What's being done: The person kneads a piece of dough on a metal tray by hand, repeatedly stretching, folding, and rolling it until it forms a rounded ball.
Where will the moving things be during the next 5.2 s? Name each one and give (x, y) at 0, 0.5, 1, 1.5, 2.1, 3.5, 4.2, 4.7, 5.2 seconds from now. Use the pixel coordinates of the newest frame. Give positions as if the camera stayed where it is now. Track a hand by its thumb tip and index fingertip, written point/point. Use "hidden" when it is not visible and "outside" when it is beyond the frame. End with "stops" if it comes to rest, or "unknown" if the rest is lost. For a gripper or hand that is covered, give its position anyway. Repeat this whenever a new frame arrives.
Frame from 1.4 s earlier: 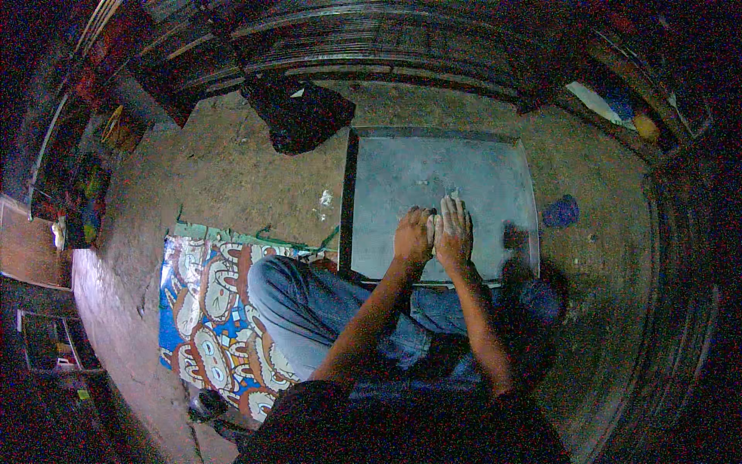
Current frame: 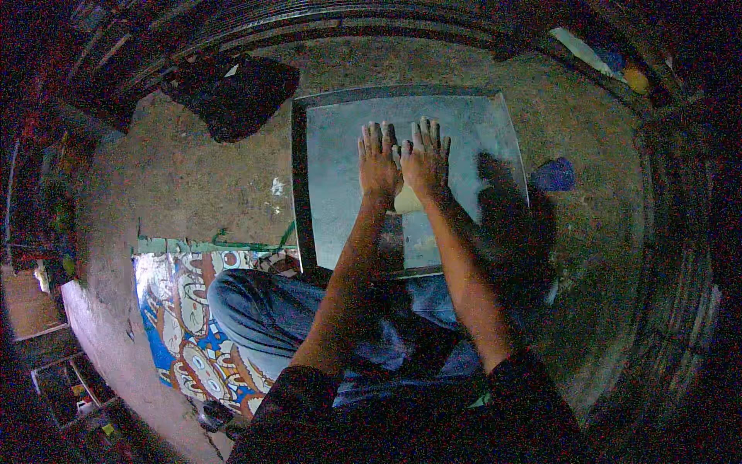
pale yellow dough: (407, 195) (406, 215) (405, 236) (407, 210) (406, 201) (403, 211) (403, 225) (410, 228) (414, 215)
left hand: (397, 149)/(387, 126) (406, 204)/(401, 182) (404, 250)/(402, 221) (396, 177)/(383, 149) (396, 153)/(385, 128) (391, 172)/(383, 144) (406, 185)/(399, 159) (403, 192)/(396, 166) (405, 179)/(394, 151)
right hand: (405, 145)/(416, 125) (414, 204)/(415, 182) (419, 254)/(414, 229) (402, 180)/(411, 151) (406, 149)/(416, 129) (399, 167)/(412, 142) (409, 185)/(419, 164) (405, 188)/(413, 166) (414, 169)/(425, 147)

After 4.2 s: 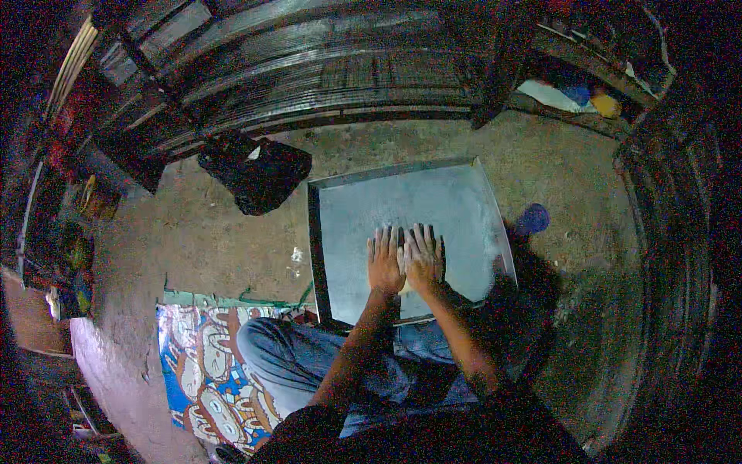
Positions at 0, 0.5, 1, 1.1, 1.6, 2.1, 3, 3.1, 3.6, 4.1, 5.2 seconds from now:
pale yellow dough: (406, 283) (412, 285) (416, 274) (418, 274) (402, 264) (405, 267) (406, 266) (408, 264) (414, 260) stops
left hand: (406, 249)/(399, 227) (404, 255)/(396, 233) (405, 244)/(394, 220) (408, 248)/(395, 226) (364, 232)/(350, 218) (378, 231)/(365, 211) (379, 234)/(363, 218) (379, 234)/(363, 219) (378, 233)/(365, 219) (372, 221)/(364, 210) (395, 197)/(387, 186)
right hand: (409, 248)/(416, 229) (406, 251)/(412, 232) (412, 234)/(421, 215) (415, 224)/(428, 204) (406, 225)/(418, 204) (415, 239)/(424, 219) (393, 210)/(402, 186) (393, 208)/(401, 184) (427, 209)/(442, 197) (411, 201)/(425, 184) (438, 218)/(446, 210)

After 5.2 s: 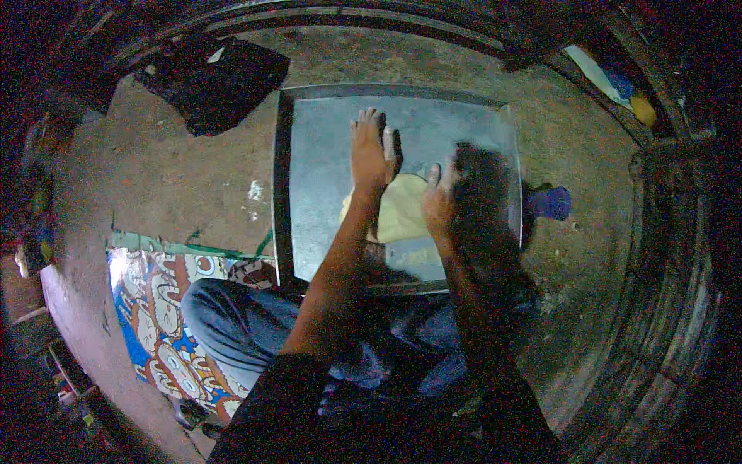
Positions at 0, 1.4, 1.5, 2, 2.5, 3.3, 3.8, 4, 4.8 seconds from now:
left hand: (390, 131)/(381, 115) (349, 163)/(378, 160) (346, 159)/(382, 156) (352, 165)/(390, 165) (409, 209)/(409, 192) (392, 195)/(393, 191) (396, 205)/(388, 173) (395, 202)/(387, 169) (398, 198)/(384, 165)
right hand: (436, 168)/(448, 159) (405, 220)/(415, 224) (392, 222)/(401, 224) (366, 240)/(376, 238) (447, 173)/(450, 171) (406, 192)/(417, 178) (410, 195)/(421, 177) (411, 191)/(422, 175) (421, 180)/(429, 165)

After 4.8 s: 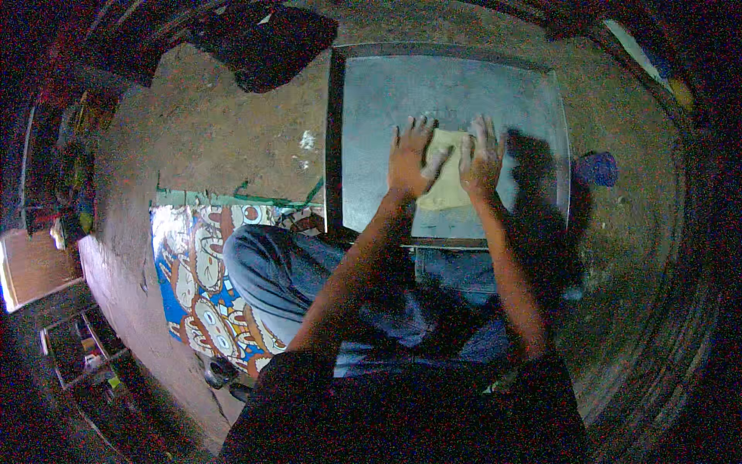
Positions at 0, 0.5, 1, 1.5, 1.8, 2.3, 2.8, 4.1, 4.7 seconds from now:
left hand: (446, 152)/(431, 120) (416, 128)/(398, 102) (424, 130)/(401, 105) (447, 107)/(436, 83) (440, 98)/(424, 74) (436, 100)/(417, 78) (449, 146)/(432, 118) (401, 122)/(385, 97) (418, 118)/(407, 95)
right hand: (468, 136)/(476, 122) (470, 124)/(484, 113) (458, 115)/(473, 99) (463, 97)/(479, 91) (474, 96)/(483, 90) (446, 111)/(466, 87) (462, 98)/(471, 90) (487, 124)/(498, 119) (473, 118)/(494, 107)

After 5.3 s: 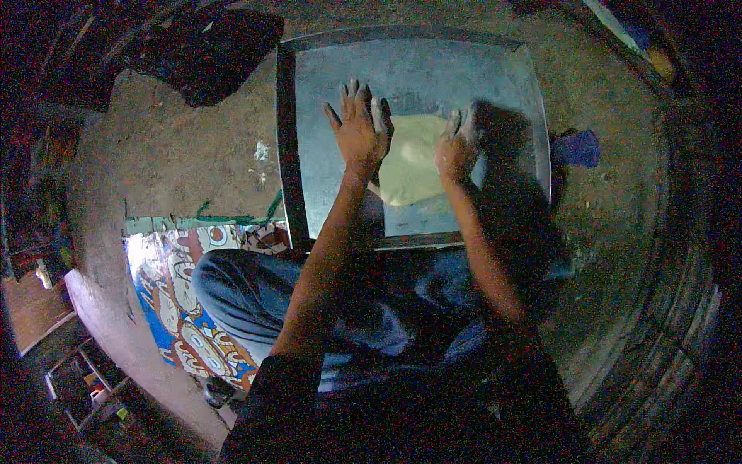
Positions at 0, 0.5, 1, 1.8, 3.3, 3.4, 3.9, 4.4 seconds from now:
left hand: (378, 107)/(363, 87) (413, 130)/(401, 105) (408, 127)/(397, 110) (446, 155)/(436, 131) (423, 167)/(411, 178) (421, 167)/(419, 178) (367, 134)/(377, 155) (387, 136)/(373, 143)
right hand: (451, 115)/(464, 108) (448, 110)/(456, 104) (442, 121)/(454, 114) (467, 127)/(459, 122) (441, 135)/(443, 147) (434, 140)/(434, 152) (433, 143)/(433, 153) (413, 107)/(436, 131)

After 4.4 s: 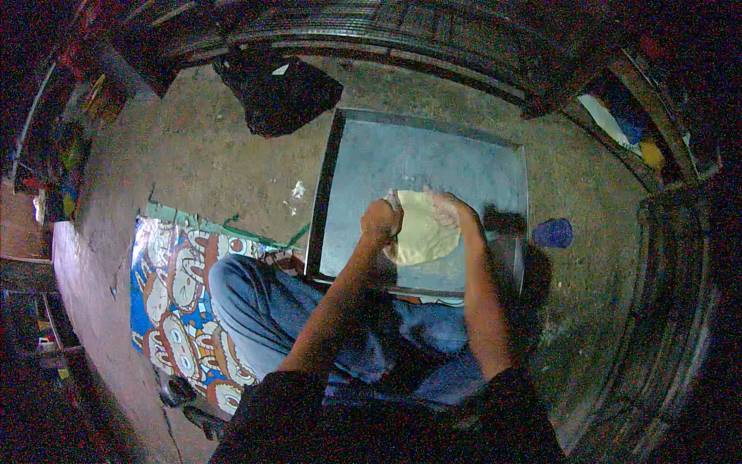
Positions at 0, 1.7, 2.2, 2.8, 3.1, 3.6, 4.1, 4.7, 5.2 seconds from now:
pale yellow dough: (420, 227) (414, 239) (415, 233) (407, 230) (402, 221) (412, 217) (406, 222) (407, 222) (413, 220)
left hand: (399, 208)/(386, 212) (409, 200)/(402, 210) (411, 199)/(404, 198) (400, 192)/(400, 204) (426, 244)/(417, 255) (429, 244)/(423, 256) (377, 253)/(375, 243) (388, 264)/(387, 247) (397, 253)/(395, 237)
right hand: (425, 187)/(440, 211) (403, 176)/(412, 186) (439, 172)/(437, 190) (430, 210)/(440, 217) (427, 217)/(435, 206) (429, 227)/(434, 232) (407, 248)/(414, 243) (407, 243)/(429, 209) (421, 234)/(404, 200)

